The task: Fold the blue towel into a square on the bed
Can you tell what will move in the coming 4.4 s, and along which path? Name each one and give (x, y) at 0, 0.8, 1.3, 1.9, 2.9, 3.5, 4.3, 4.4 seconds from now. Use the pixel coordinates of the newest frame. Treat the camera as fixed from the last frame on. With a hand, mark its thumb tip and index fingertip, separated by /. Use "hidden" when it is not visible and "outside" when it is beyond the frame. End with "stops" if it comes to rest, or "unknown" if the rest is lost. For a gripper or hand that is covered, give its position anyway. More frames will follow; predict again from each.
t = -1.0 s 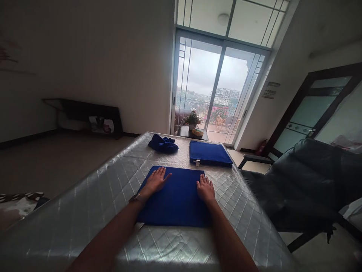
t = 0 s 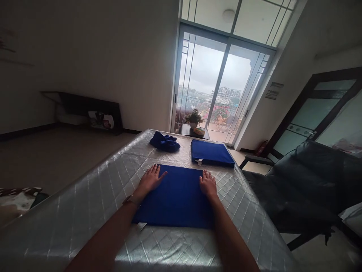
left hand: (166, 172)/(159, 166) (207, 179)/(206, 174) (174, 172)/(170, 166) (163, 170)/(157, 164) (163, 170)/(156, 164) (163, 170)/(156, 164) (189, 178)/(187, 171) (193, 180)/(191, 172)

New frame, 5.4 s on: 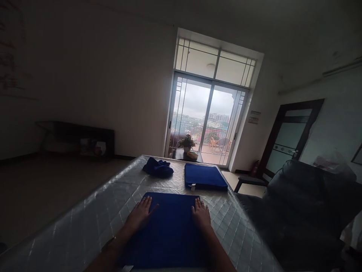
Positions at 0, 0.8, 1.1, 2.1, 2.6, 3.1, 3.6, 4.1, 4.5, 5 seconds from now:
left hand: (157, 207)/(153, 199) (157, 208)/(153, 198) (158, 206)/(151, 197) (154, 217)/(153, 206) unknown
right hand: (194, 207)/(196, 199) (194, 214)/(196, 205) (194, 215)/(197, 206) (194, 215)/(197, 206) (194, 221)/(196, 211) (194, 227)/(197, 215) (194, 228)/(197, 215) (195, 229)/(198, 216) (195, 248)/(200, 231) (197, 253)/(196, 233)

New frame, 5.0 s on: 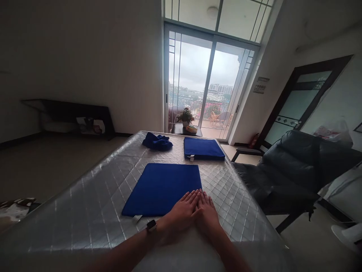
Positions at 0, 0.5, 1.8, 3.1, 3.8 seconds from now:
left hand: (202, 211)/(204, 193) (143, 209)/(146, 195) (191, 201)/(189, 188) (152, 189)/(149, 179) (154, 184)/(148, 177)
right hand: (195, 206)/(195, 193) (195, 204)/(198, 192) (194, 189)/(197, 181) (192, 180)/(195, 173) (193, 180)/(197, 172)

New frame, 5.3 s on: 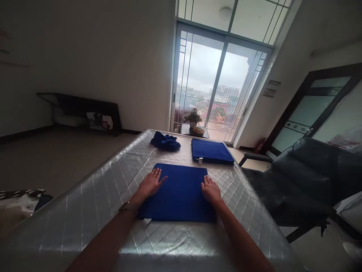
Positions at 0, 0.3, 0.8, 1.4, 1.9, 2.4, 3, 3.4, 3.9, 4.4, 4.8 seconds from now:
left hand: (165, 178)/(160, 170) (165, 177)/(160, 170) (165, 178)/(160, 170) (202, 178)/(198, 170) (198, 176)/(194, 170) (168, 170)/(162, 164) (169, 171)/(162, 164) (168, 170)/(162, 164) (209, 177)/(207, 171) (189, 173)/(185, 167) (169, 170)/(163, 164)
right hand: (202, 183)/(205, 177) (201, 175)/(203, 169) (200, 176)/(204, 170) (201, 177)/(204, 170) (201, 176)/(204, 170) (201, 176)/(204, 170) (200, 174)/(204, 169) (200, 175)/(204, 169) (201, 178)/(202, 170) (201, 175)/(204, 169) (201, 175)/(204, 169)

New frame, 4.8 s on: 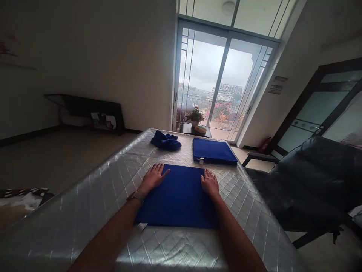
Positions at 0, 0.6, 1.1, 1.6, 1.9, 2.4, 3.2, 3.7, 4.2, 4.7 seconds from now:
left hand: (169, 171)/(163, 164) (169, 171)/(163, 164) (169, 171)/(163, 164) (169, 171)/(163, 164) (169, 171)/(163, 164) (168, 171)/(163, 164) (168, 171)/(163, 164) (168, 171)/(162, 164) (210, 182)/(210, 175) (188, 182)/(186, 173)

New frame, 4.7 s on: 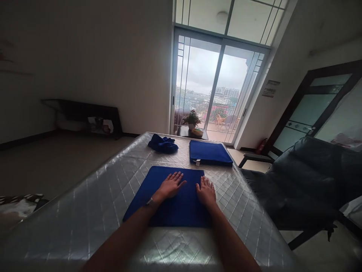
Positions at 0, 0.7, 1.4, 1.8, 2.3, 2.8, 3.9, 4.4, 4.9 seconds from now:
left hand: (184, 183)/(183, 175) (164, 178)/(158, 171) (163, 179)/(158, 171) (173, 173)/(166, 167) (201, 179)/(202, 173) (168, 173)/(164, 167) stops
right hand: (198, 184)/(202, 177) (197, 176)/(200, 170) (197, 177)/(201, 171) (197, 177)/(201, 171) (198, 180)/(199, 172) (197, 177)/(201, 171) (198, 177)/(201, 172) (198, 181)/(201, 174) (197, 184)/(201, 177)

